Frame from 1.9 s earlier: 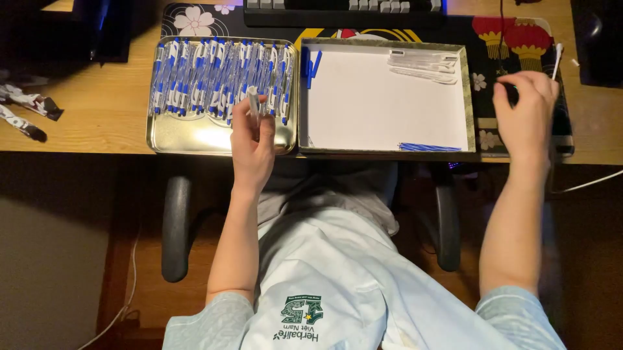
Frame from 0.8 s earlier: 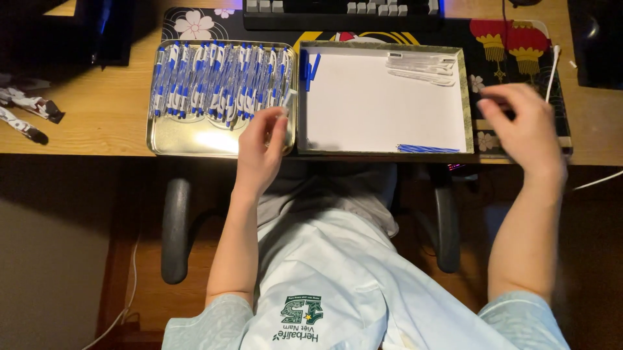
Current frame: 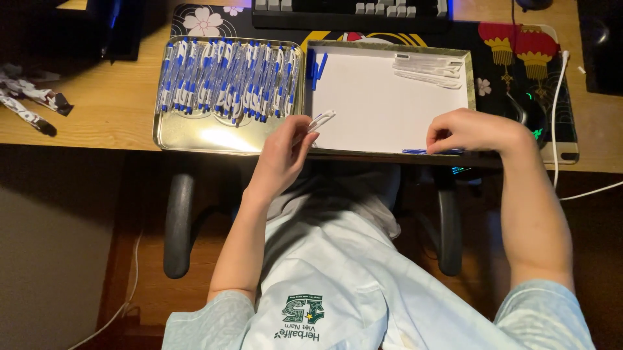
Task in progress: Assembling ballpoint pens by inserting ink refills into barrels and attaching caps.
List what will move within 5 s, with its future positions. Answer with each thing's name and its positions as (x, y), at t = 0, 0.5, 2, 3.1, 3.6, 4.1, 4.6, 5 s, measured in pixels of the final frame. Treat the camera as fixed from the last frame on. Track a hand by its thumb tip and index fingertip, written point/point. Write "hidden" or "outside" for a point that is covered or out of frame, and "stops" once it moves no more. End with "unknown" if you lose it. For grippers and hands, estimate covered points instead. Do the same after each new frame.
clear pen barrel with white clip: (317, 122) (316, 135) (301, 148) (296, 148) (299, 146) (309, 152) (317, 152) (309, 152)
thin blue ink refill: (432, 151) (398, 116) hidden hidden hidden hidden hidden hidden
blue pen cap: (322, 66) (322, 66) (322, 66) (319, 75) (330, 83) (344, 141) (341, 144) (341, 135)
left hand: (314, 135)/(312, 131) (316, 147)/(329, 117) (321, 139)/(322, 134) (317, 139)/(321, 138) (319, 138)/(320, 133) (331, 146)/(331, 135) (338, 150)/(339, 139) (331, 143)/(333, 136)
right hand: (429, 151)/(433, 153) (411, 124)/(402, 127) (335, 89)/(323, 74) (337, 69)/(333, 72) (337, 92)/(325, 79) (353, 139)/(346, 137) (346, 138)/(341, 140) (342, 140)/(341, 128)

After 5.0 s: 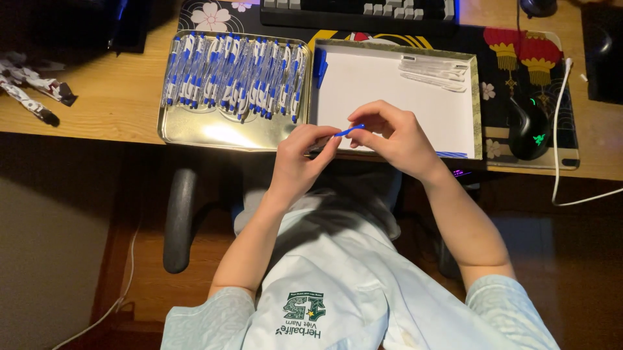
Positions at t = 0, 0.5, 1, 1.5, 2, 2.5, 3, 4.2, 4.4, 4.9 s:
clear pen barrel with white clip: (316, 147) (314, 144) (321, 144) (326, 141) (349, 147) (355, 146) (350, 149) (218, 88) (254, 80) (265, 89)
blue pen cap: (349, 130) (341, 128) (339, 137) hidden hidden hidden (373, 151) (250, 108) (223, 99) hidden
left hand: (338, 138)/(341, 131) (334, 135)/(338, 128) (339, 142)/(341, 128) (339, 143)/(340, 124) (342, 147)/(350, 142) (346, 152)/(354, 142) (353, 152)/(352, 148) (225, 94)/(221, 83) (244, 93)/(241, 85) (273, 106)/(271, 84)
right hand: (350, 136)/(349, 123) (352, 124)/(352, 122) (342, 135)/(344, 138) (350, 126)/(351, 131) (329, 156)/(334, 111) (345, 156)/(342, 116) (354, 154)/(357, 115) (552, 114)/(553, 109) stops

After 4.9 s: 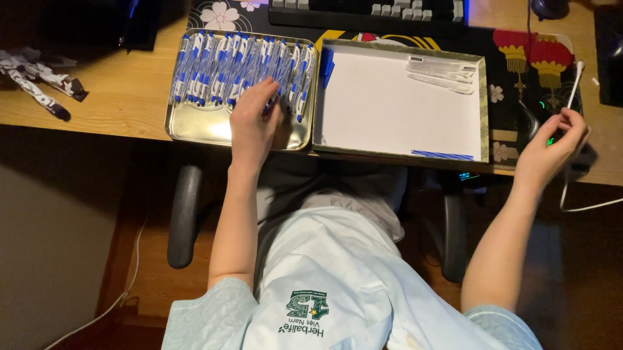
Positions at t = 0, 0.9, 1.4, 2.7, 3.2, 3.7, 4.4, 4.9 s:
clear pen barrel with white clip: (440, 84) (440, 84) (440, 84) (440, 84) (436, 83) (412, 101) (324, 117) (306, 123)
black computer mouse: (537, 126) (537, 126) (537, 126) (548, 112) (538, 132) stops
left hand: (279, 107)/(278, 85) (311, 125)/(313, 112) (346, 150)/(342, 146) (336, 140)/(335, 139) (283, 126)/(298, 114) (326, 130)/(329, 128) (310, 130)/(305, 115) (286, 115)/(294, 114)
right hand: (559, 119)/(561, 112) (538, 117)/(526, 114) (480, 118)/(474, 112) (532, 106)/(551, 89) (429, 110)/(438, 89) (412, 108)/(418, 103) (329, 138)/(328, 123) (318, 144)/(321, 135)

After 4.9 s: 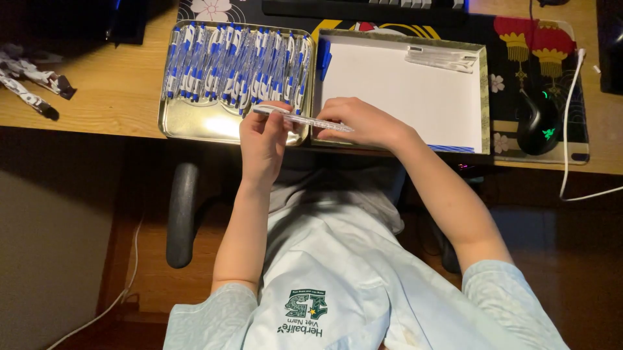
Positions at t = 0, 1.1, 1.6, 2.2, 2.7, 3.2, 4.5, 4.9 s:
clear pen barrel with white clip: (303, 119) (290, 125) (310, 122) (331, 126) (341, 134) (337, 131) (346, 156) (341, 155)
thin blue ink refill: hidden hidden hidden hidden hidden (446, 146) (396, 154) (387, 150)
left hand: (283, 110)/(291, 109) (280, 106)/(289, 107) (326, 127)/(324, 108) (334, 129)/(339, 120) (345, 137)/(352, 127) (347, 136)/(352, 122) (359, 152)/(366, 151) (356, 148)/(362, 148)
right hand: (316, 139)/(319, 130) (319, 134)/(324, 135) (335, 136)/(340, 128) (359, 121)/(355, 120) (366, 133)/(357, 117) (448, 150)/(450, 146) (405, 155)/(398, 165) (399, 154)/(380, 143)

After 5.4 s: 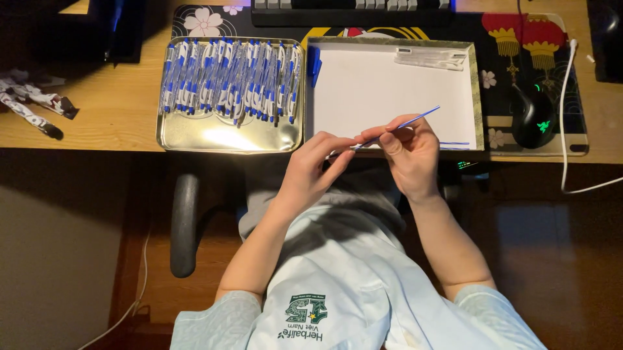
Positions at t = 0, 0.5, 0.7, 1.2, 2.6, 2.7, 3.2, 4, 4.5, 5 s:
clear pen barrel with white clip: (336, 154) (315, 145) (304, 136) (309, 143) (330, 175) (328, 177) (334, 180) (335, 165) (328, 155) (319, 165)
thin blue ink refill: (401, 125) (345, 132) (317, 126) hidden hidden hidden hidden hidden hidden hidden
blue pen cap: hidden hidden hidden (317, 71) (365, 169) (364, 171) (373, 169) (365, 156) (332, 138) (283, 140)
left hand: (349, 150)/(357, 144) (336, 142)/(335, 122) (317, 131)/(318, 112) (326, 139)/(332, 127) (355, 173)/(358, 169) (356, 172)/(359, 169) (358, 177)/(363, 171) (340, 163)/(351, 157) (344, 157)/(347, 143) (269, 128)/(298, 151)
right hand: (385, 134)/(389, 130) (339, 141)/(333, 107) (342, 91)/(329, 79) (331, 75)/(327, 81) (370, 170)/(370, 167) (369, 171)/(370, 169) (377, 169)/(373, 160) (405, 148)/(396, 131) (366, 167)/(358, 163) (387, 167)/(379, 156)

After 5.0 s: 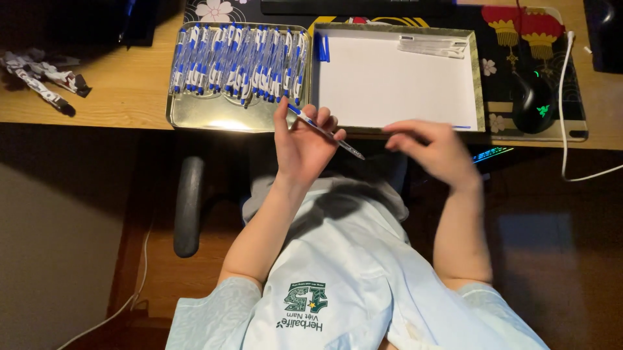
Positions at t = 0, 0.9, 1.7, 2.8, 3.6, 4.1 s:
clear pen barrel with white clip: (328, 134) (333, 135) (312, 127) (282, 113) (242, 111) (205, 123)
black computer mouse: (533, 102) (533, 90) stops
left hand: (281, 96)/(308, 120) (306, 100)/(311, 113) (263, 89)/(285, 91) (233, 82)/(247, 87) (195, 75)/(223, 77) (150, 80)/(187, 92)
right hand: (394, 140)/(386, 129) (516, 90)/(530, 75) stops

